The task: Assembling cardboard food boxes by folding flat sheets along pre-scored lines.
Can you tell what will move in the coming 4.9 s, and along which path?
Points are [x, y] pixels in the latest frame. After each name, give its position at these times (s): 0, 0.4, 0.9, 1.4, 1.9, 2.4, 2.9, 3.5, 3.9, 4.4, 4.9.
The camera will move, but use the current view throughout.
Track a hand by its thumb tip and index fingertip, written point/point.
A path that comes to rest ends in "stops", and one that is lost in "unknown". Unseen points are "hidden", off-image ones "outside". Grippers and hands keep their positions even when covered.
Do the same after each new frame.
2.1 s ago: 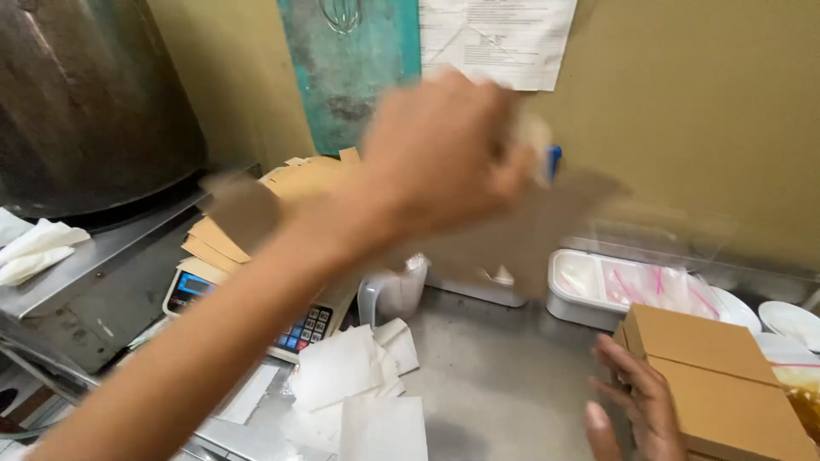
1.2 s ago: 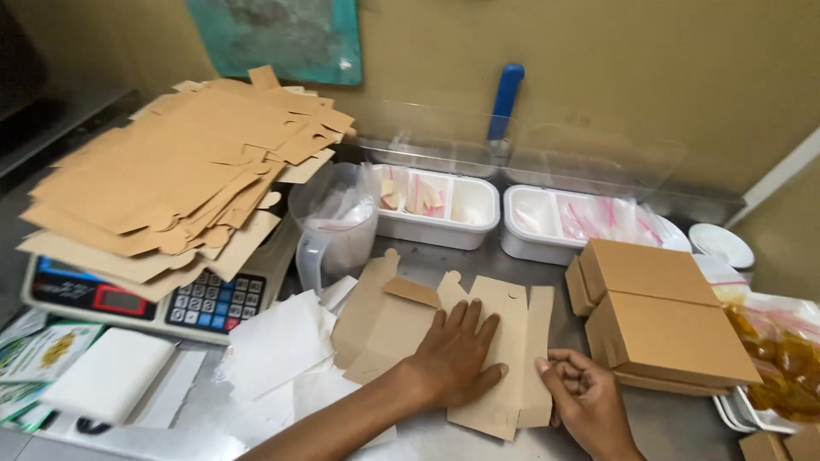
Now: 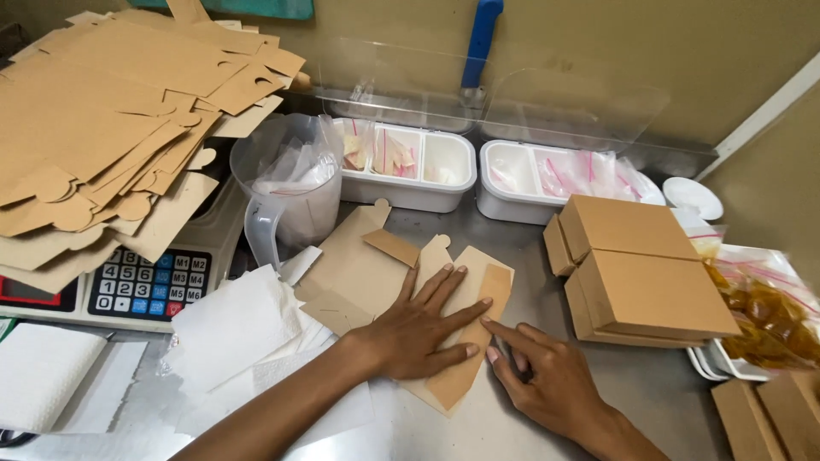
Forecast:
left hand: [476, 350]/[493, 300] [462, 351]/[488, 312] [458, 346]/[485, 304] [454, 351]/[482, 305] [456, 351]/[482, 306] stops
right hand: [493, 351]/[482, 319] [504, 315]/[513, 317] [494, 330]/[504, 333] [456, 391]/[489, 370] [500, 325]/[505, 311] [496, 317]/[502, 267] [465, 371]/[473, 292] [499, 328]/[496, 285] [513, 315]/[503, 281] [477, 352]/[487, 291] [452, 395]/[471, 303]

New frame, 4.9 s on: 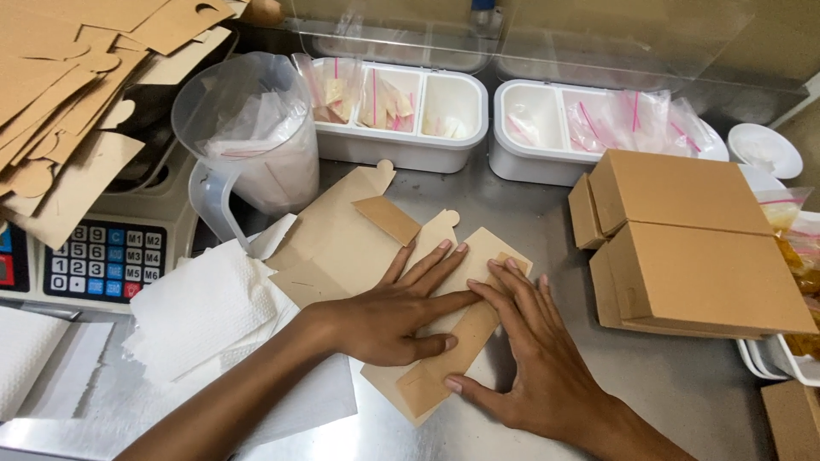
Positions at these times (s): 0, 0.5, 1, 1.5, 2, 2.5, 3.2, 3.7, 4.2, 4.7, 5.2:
flat brown cardboard box blank: [400, 282] [399, 283] [398, 282] [397, 283] [397, 284] [397, 293] [551, 312] [509, 308] [459, 353] [463, 366] [448, 350]
left hand: [454, 345]/[490, 289] [457, 344]/[490, 290] [455, 343]/[491, 289] [454, 346]/[487, 291] [453, 346]/[479, 285] [449, 323]/[484, 247] [222, 134]/[355, 145] [361, 371]/[409, 324] [403, 280]/[415, 270] [456, 288]/[487, 267] outside/[570, 402]
right hand: [446, 386]/[471, 283] [493, 322]/[500, 264] [508, 309]/[515, 254] [467, 365]/[490, 273] [448, 398]/[478, 277] [494, 371]/[482, 370] [642, 360]/[656, 342] [648, 364]/[658, 336] [576, 394]/[588, 347] [569, 433]/outside [552, 456]/[548, 412]

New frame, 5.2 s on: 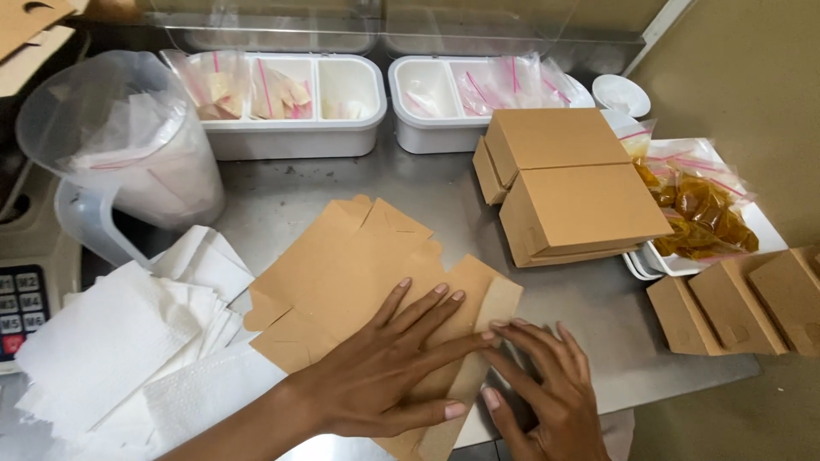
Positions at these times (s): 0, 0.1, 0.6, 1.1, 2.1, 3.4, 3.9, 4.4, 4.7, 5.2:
flat brown cardboard box blank: [382, 320] [383, 321] [382, 320] [385, 322] [383, 322] [383, 324] [382, 323] [377, 334] [363, 341] [403, 246]
left hand: [462, 411]/[493, 336] [457, 404]/[488, 336] [457, 402]/[485, 334] [455, 386]/[486, 334] [453, 389]/[484, 337] [451, 390]/[483, 338] [451, 389]/[483, 338] [439, 395]/[462, 303] [418, 344]/[437, 262] [293, 243]/[260, 193]
right hand: [489, 387]/[480, 352] [499, 376]/[489, 344] [506, 321]/[524, 329] [475, 376]/[501, 369] [498, 335]/[525, 337] [496, 336]/[523, 340] [477, 371]/[503, 368] [479, 412]/[447, 362] [492, 397]/[474, 381] [547, 277]/[563, 282]

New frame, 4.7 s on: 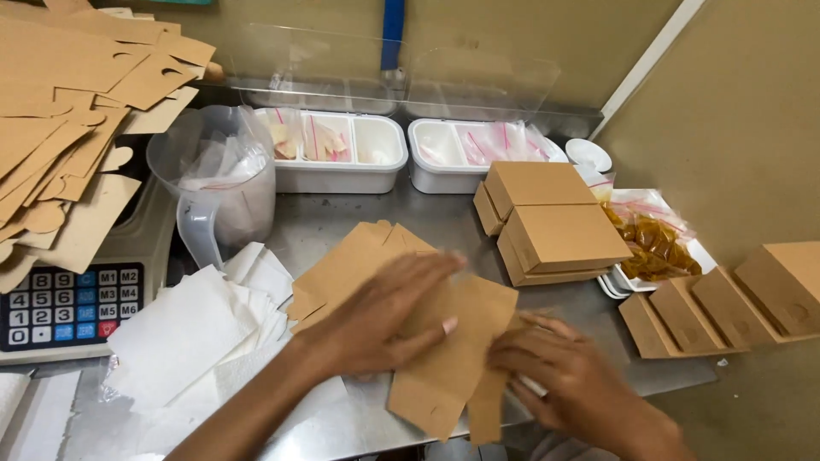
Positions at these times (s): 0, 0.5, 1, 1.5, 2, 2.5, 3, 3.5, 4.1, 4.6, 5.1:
flat brown cardboard box blank: [404, 327] [445, 246] [399, 324] [393, 316] [402, 319] [407, 317] [407, 317] [407, 319] [406, 321] [406, 319] [400, 326]
left hand: [451, 323]/[464, 262] [385, 234]/[371, 200] [449, 338]/[445, 305] [457, 348]/[450, 298] [454, 396]/[467, 301] [462, 398]/[504, 354] [459, 397]/[504, 351] [460, 399]/[502, 352] [460, 403]/[503, 353] [458, 414]/[500, 353] [399, 457]/[476, 357]
right hand: [502, 376]/[489, 361] [541, 277]/[553, 281] [512, 355]/[516, 333] [492, 348]/[488, 329] [513, 354]/[520, 319] [517, 364]/[514, 353] [498, 342]/[507, 339] [512, 366]/[509, 344] [500, 347]/[506, 340] [509, 362]/[508, 347] [510, 360]/[504, 345]

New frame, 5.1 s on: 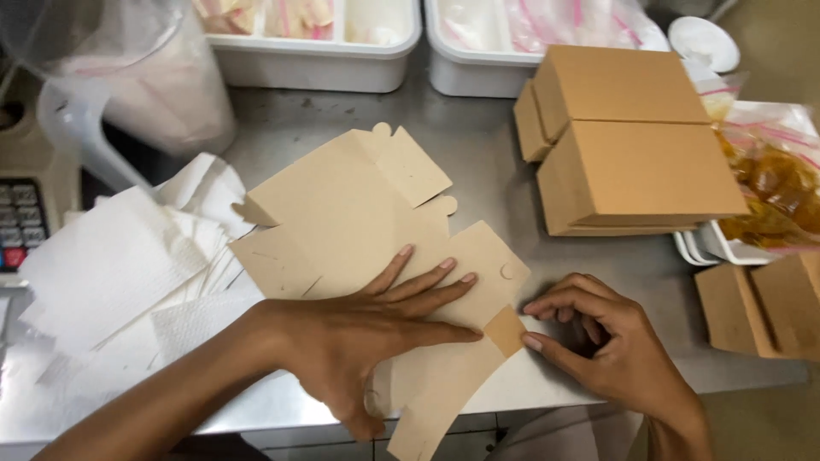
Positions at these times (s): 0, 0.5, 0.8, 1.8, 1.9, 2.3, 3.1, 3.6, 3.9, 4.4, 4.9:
left hand: [362, 445]/[479, 335] [421, 406]/[478, 308] [426, 403]/[477, 303] [418, 392]/[482, 281] [419, 388]/[482, 278] [454, 419]/[488, 281] [433, 389]/[490, 277] [461, 427]/[484, 279] [460, 426]/[483, 276] [432, 400]/[481, 292] [443, 430]/[456, 395]
right hand: [529, 336]/[524, 315] [503, 330]/[500, 317] [451, 380]/[475, 309] [449, 376]/[471, 307] [448, 377]/[472, 306] [448, 375]/[474, 306] [449, 376]/[474, 302] [449, 377]/[475, 303] [451, 375]/[475, 302] [450, 375]/[478, 302] [558, 319]/[516, 292]

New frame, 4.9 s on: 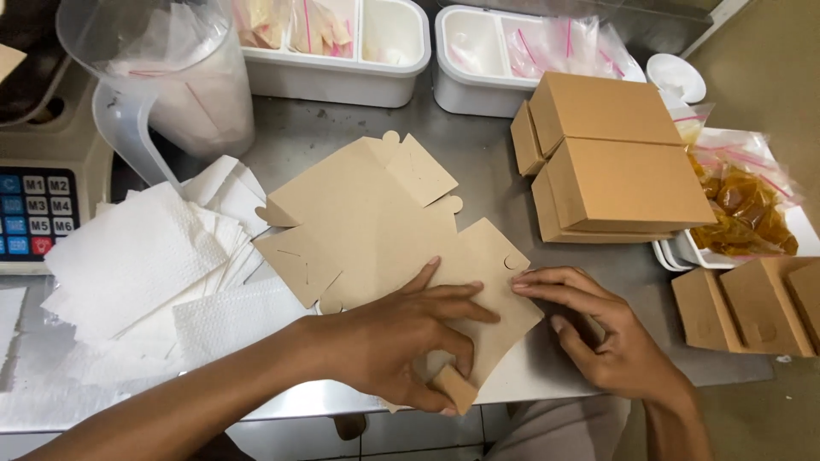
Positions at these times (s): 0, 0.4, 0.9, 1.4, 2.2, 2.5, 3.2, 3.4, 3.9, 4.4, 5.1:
flat brown cardboard box blank: [395, 266] [397, 251] [394, 246] [392, 244] [391, 244] [392, 244] [390, 244] [394, 245] [397, 242] [391, 237] [390, 234]
left hand: [448, 416]/[459, 385] [417, 376]/[406, 358] [414, 332]/[489, 282] [436, 356]/[474, 291] [439, 356]/[471, 304] [434, 356]/[473, 307] [431, 353]/[469, 308] [427, 344]/[466, 309] [417, 344]/[466, 318] [368, 332]/[426, 247] [399, 317]/[430, 214]
right hand: [552, 315]/[514, 290] [527, 307]/[525, 263] [493, 280]/[512, 261] [510, 282]/[491, 272] [498, 280]/[496, 250] [503, 286]/[500, 250] [487, 269]/[491, 237] [500, 285]/[498, 251] [489, 268]/[495, 242] [429, 270]/[417, 266] [399, 322]/[398, 276]

